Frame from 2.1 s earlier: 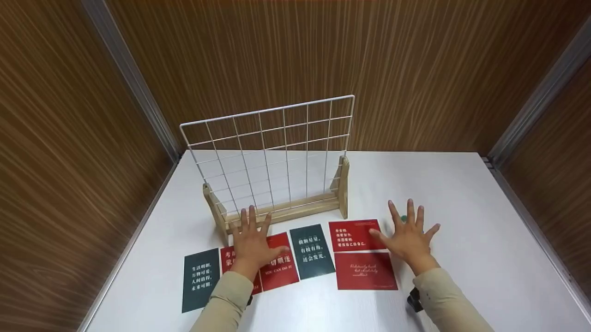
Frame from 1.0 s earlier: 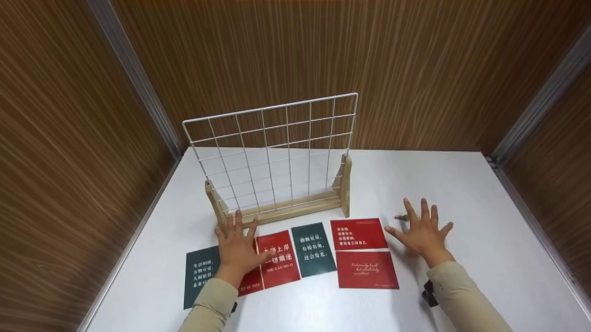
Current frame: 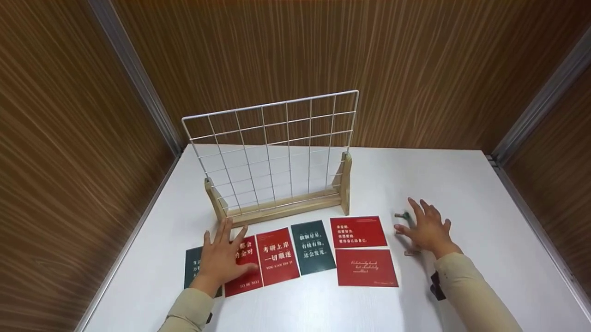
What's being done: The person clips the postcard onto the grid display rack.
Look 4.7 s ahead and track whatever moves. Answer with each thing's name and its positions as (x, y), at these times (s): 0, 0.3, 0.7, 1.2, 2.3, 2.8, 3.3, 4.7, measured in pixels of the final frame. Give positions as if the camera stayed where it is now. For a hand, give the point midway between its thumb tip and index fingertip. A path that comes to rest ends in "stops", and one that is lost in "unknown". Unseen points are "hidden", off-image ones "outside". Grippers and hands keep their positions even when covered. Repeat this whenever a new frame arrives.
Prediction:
left hand: (256, 242) (253, 246) (246, 252) (237, 256) (213, 250) (205, 251) stops

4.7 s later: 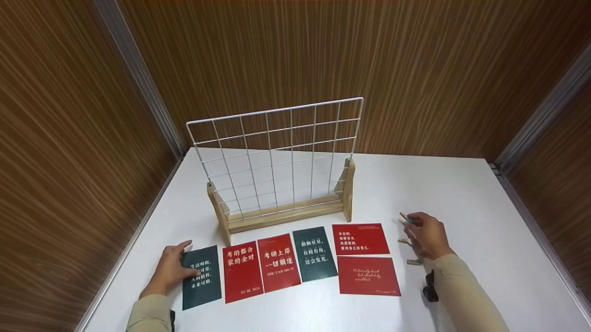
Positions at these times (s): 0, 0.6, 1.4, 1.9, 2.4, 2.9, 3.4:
dark green postcard with four lines of white text: (201, 277) (200, 276) (197, 275) (196, 265) (197, 255) (193, 242) (194, 233)
wooden clip with green decoration: (407, 219) (406, 213) (407, 208) (407, 202) (408, 193) (412, 182) (414, 167)
left hand: (201, 254) (194, 255) (190, 251) (189, 240) (190, 229) (185, 217) (185, 207)
right hand: (412, 219) (410, 213) (412, 207) (412, 201) (413, 193) (418, 181) (421, 166)

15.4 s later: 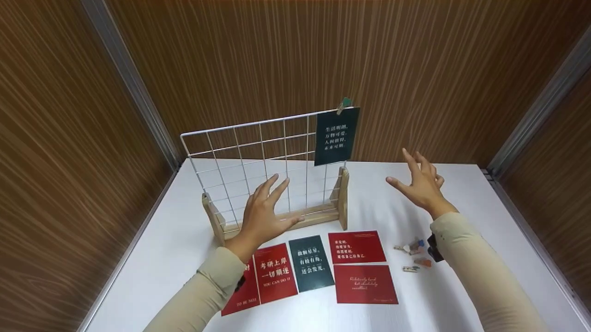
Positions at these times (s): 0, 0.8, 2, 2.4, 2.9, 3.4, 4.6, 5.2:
left hand: (301, 195) (287, 226) (260, 247) (252, 250) (246, 252) (235, 258) (230, 259) (229, 261)
right hand: (400, 162) (410, 195) (420, 224) (419, 232) (422, 238) (420, 241) (424, 242) (425, 244)

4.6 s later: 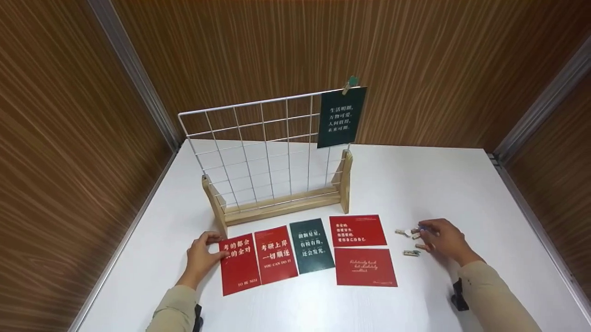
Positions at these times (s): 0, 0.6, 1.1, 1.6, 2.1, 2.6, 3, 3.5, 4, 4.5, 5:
red postcard reading TO BE NO.1: (239, 264) (239, 265) (240, 267) (240, 266) (240, 264) (243, 255) (247, 241) (254, 223) (267, 203) (276, 190) (281, 174)
wooden clip with blue decoration: (418, 230) (418, 229) (421, 228) (421, 220) (422, 213) (422, 205) (420, 193) (419, 179) (418, 162) (413, 144) (404, 128)
left hand: (231, 241) (230, 243) (229, 242) (228, 242) (230, 240) (232, 228) (234, 217) (241, 199) (253, 177) (261, 161) (267, 145)
right hand: (426, 226) (427, 228) (430, 227) (430, 220) (430, 213) (430, 204) (429, 192) (428, 175) (429, 158) (425, 140) (417, 124)

